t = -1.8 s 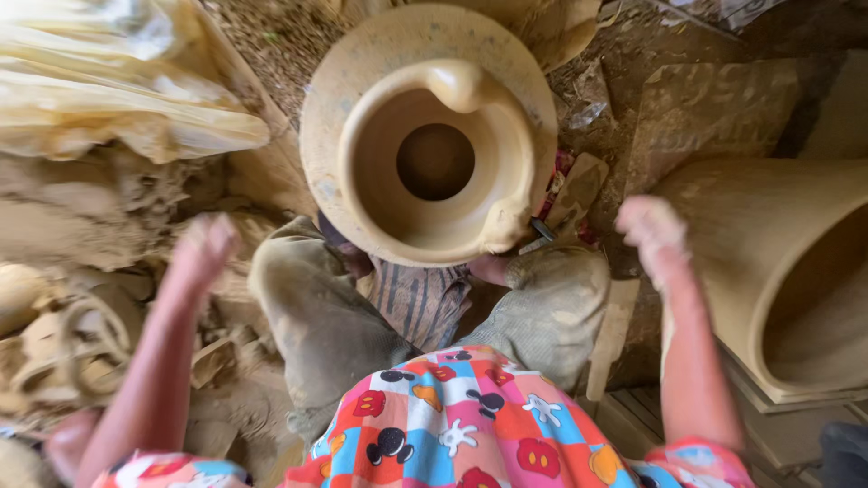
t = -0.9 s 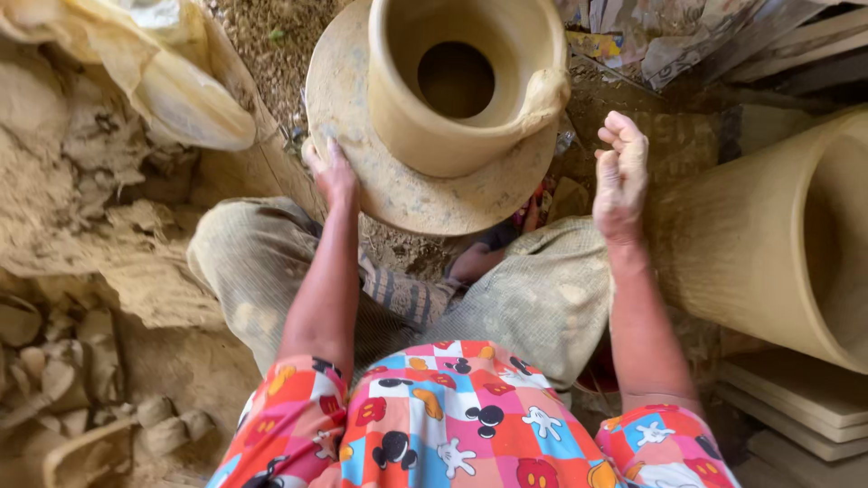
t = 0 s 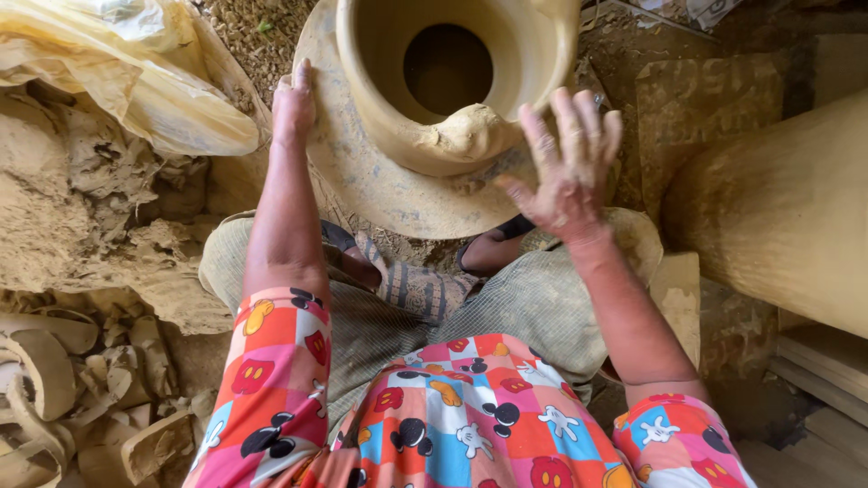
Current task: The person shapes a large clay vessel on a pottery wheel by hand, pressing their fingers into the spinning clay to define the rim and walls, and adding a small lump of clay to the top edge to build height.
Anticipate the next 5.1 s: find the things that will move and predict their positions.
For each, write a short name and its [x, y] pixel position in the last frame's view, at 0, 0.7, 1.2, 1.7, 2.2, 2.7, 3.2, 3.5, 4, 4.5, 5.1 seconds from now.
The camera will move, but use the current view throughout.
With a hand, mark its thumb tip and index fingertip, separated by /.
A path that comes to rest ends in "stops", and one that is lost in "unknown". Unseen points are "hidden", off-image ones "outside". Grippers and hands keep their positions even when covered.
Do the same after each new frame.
round pottery wheel: [427, 111] [436, 115] [436, 110] [434, 109] [436, 112] [438, 111] [440, 103] [442, 104] [450, 107] [444, 109] [437, 106]
large clay vessel with rim knobs: [453, 68] [455, 67] [465, 60] [457, 58] [461, 59] [467, 58] [466, 51] [470, 52] [480, 58] [474, 61] [455, 53]
left hand: [302, 58]/[299, 75] [308, 87]/[311, 105] [313, 98]/[318, 116] [309, 98]/[316, 116] [307, 87]/[316, 105] [305, 78]/[314, 96] [305, 75]/[313, 92] [306, 74]/[312, 95] [319, 40]/[301, 60] [318, 71]/[316, 88] [315, 91]/[320, 104]
right hand: [502, 181]/[531, 104] [561, 107]/[547, 64] [618, 46]/[563, 31] [529, 122]/[600, 10] [494, 128]/[540, 4] [491, 97]/[522, 40] [488, 53]/[518, 63] [502, 44]/[519, 58] [454, 114]/[453, 92] [455, 25]/[420, 42] [454, 79]/[465, 45]

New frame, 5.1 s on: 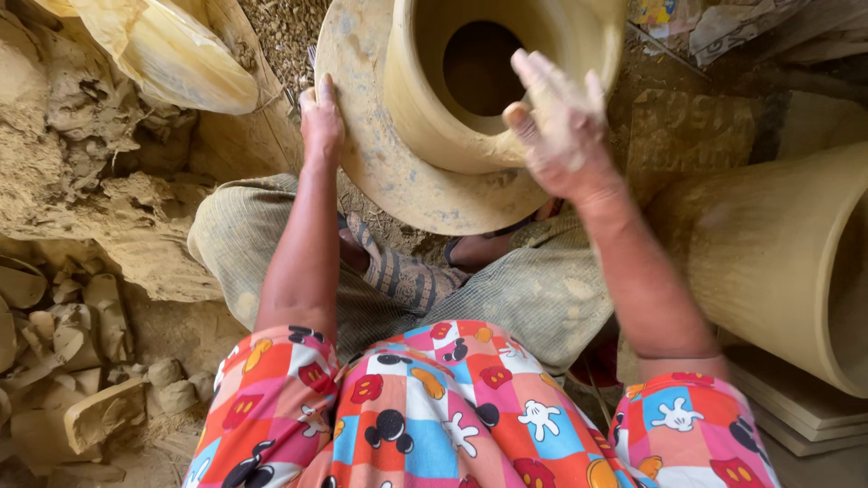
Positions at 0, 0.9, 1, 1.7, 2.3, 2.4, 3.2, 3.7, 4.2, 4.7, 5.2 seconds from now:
large clay vessel with rim knobs: [495, 65] [493, 63] [491, 57] [500, 76] [502, 84] [496, 73] [492, 87] [484, 80] [505, 61] [442, 84] [431, 75]
left hand: [326, 75]/[326, 87] [322, 117]/[321, 117] [321, 117]/[320, 118] [306, 117]/[315, 128] [311, 78]/[320, 85] [308, 79]/[318, 86] [301, 94]/[307, 104] [321, 110]/[310, 109] [332, 73]/[315, 71] [343, 72]/[325, 80] [347, 51]/[349, 79]
right hand: [512, 108]/[514, 63] [665, 88]/[644, 23] [669, 80]/[647, 14] [713, 120]/[666, 50] [670, 111]/[643, 43] [700, 108]/[658, 36] [667, 172]/[660, 106] [672, 146]/[667, 80] [439, 210]/[406, 99] [413, 181]/[394, 84] [422, 195]/[403, 126]

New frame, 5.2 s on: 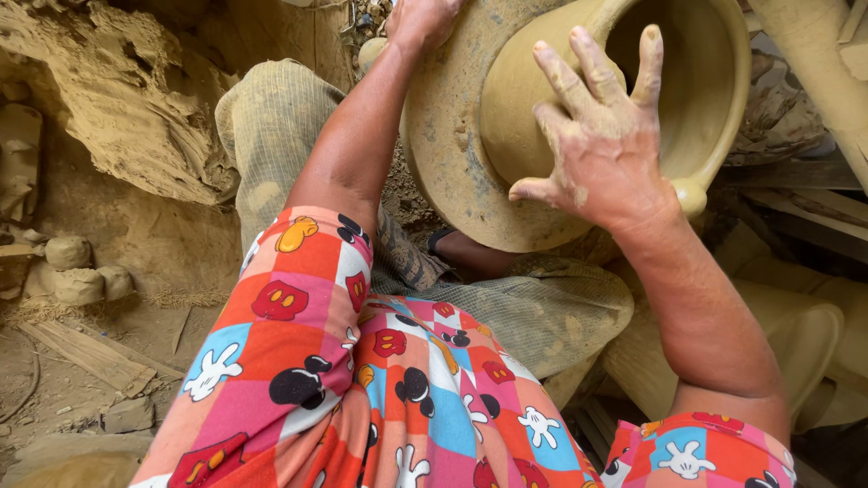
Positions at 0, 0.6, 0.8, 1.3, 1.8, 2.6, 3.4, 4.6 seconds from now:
round pottery wheel: [532, 114] [533, 120] [529, 117] [514, 113] [514, 113] [512, 113] [511, 121] [513, 121]
large clay vessel with rim knobs: [610, 92] [607, 122] [676, 164] [636, 150] [632, 150] [631, 144] [622, 141] [635, 153]
left hand: outside/[441, 18] [431, 72]/[410, 71] [428, 59]/[410, 70] [419, 13]/[399, 15] [411, 25]/[399, 29] [406, 22]/[392, 34] [409, 47]/[392, 53] [414, 41]/[399, 45]
right hand: [522, 195]/[547, 122] [571, 267]/[664, 213] [564, 290]/[678, 235] [574, 299]/[670, 239] [635, 284]/[701, 225] [638, 266]/[659, 204] [721, 234]/[681, 188] [710, 229]/[634, 203]

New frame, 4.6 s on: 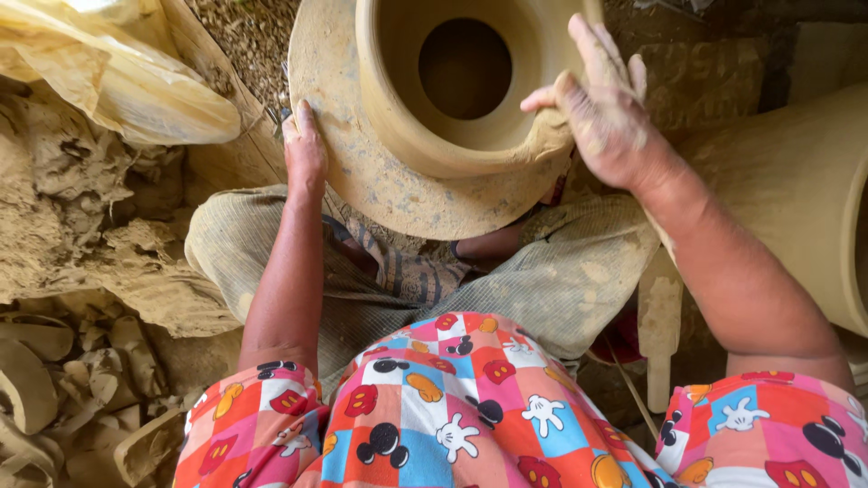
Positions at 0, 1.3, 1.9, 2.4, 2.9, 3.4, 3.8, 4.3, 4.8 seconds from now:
round pottery wheel: [431, 100] [423, 87] [422, 86] [423, 91] [422, 101] [421, 95] [424, 90] [423, 84] [421, 81]
left hand: [300, 103]/[303, 111] [275, 83]/[279, 89] [284, 96]/[289, 103] [288, 101]/[293, 110] [288, 103]/[295, 112] [285, 101]/[289, 109] [281, 88]/[285, 94] [282, 97]/[289, 100] [291, 110]/[303, 117]
right hand: [578, 87]/[530, 106] [569, 179]/[581, 94] [660, 104]/[581, 65] [625, 119]/[569, 71] [523, 174]/[534, 104] [527, 182]/[532, 113] [602, 155]/[581, 93] [636, 140]/[593, 80] [660, 100]/[582, 72]

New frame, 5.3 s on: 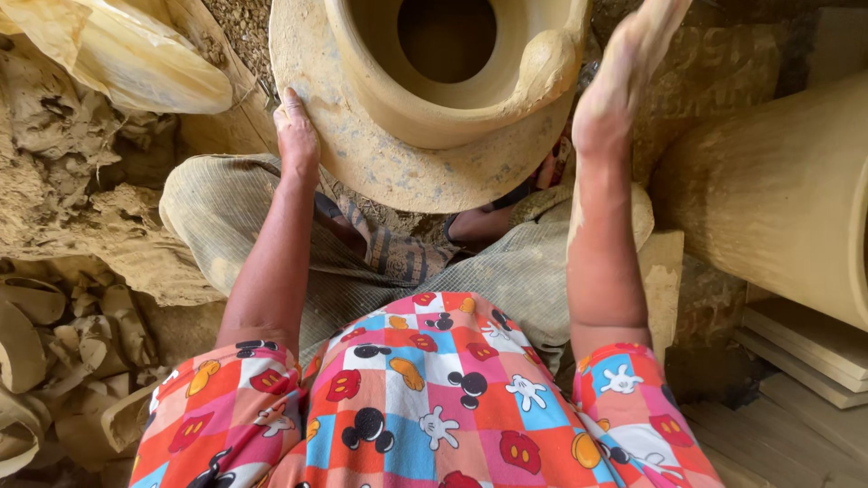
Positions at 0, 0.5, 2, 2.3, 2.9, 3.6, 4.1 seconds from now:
round pottery wheel: [416, 76] [420, 74] [428, 97] [430, 98] [435, 92] [428, 84] [423, 85]
large clay vessel with rim knobs: [453, 46] [454, 40] [457, 62] [457, 63] [460, 57] [461, 53] [453, 46]
left hand: [286, 95]/[295, 104] [293, 103]/[297, 112] [301, 109]/[297, 110] [293, 96]/[291, 106] [305, 89]/[297, 97] [297, 88]/[295, 96] [293, 88]/[290, 90]
right hand: [635, 41]/outside [629, 41]/outside [527, 146]/[528, 81] [543, 133]/[549, 65] [513, 140]/[533, 95] [525, 161]/[557, 90] [523, 171]/[542, 89]

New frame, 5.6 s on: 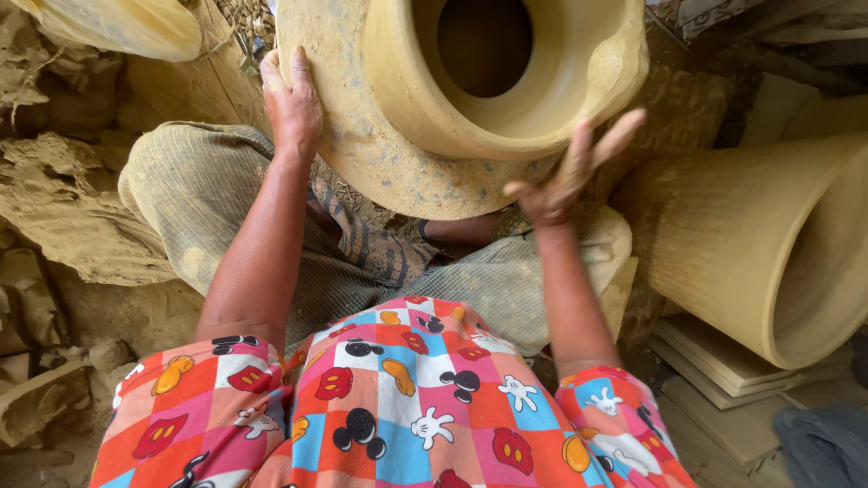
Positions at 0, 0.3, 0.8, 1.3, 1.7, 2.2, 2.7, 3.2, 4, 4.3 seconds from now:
round pottery wheel: [434, 79] [426, 72] [420, 54] [423, 60] [422, 56] [422, 54] [416, 37] [428, 50] [426, 68] [432, 71]
large clay vessel with rim knobs: [498, 52] [478, 47] [458, 29] [480, 36] [481, 33] [484, 30] outside [432, 6] [495, 32] [495, 30]
left hand: [297, 51]/[284, 48] [281, 4]/[276, 7] outside outside outside outside outside [262, 12]/[261, 22] [252, 7]/[254, 12] [262, 10]/[266, 25]
right hand: [507, 189]/[589, 120] [558, 214]/[635, 131] [528, 159]/[602, 66] [545, 169]/[589, 84] [527, 163]/[600, 63] [509, 192]/[557, 86] [645, 235]/[675, 223] [591, 301]/[595, 306] [571, 122]/[573, 85] [572, 103]/[562, 93]

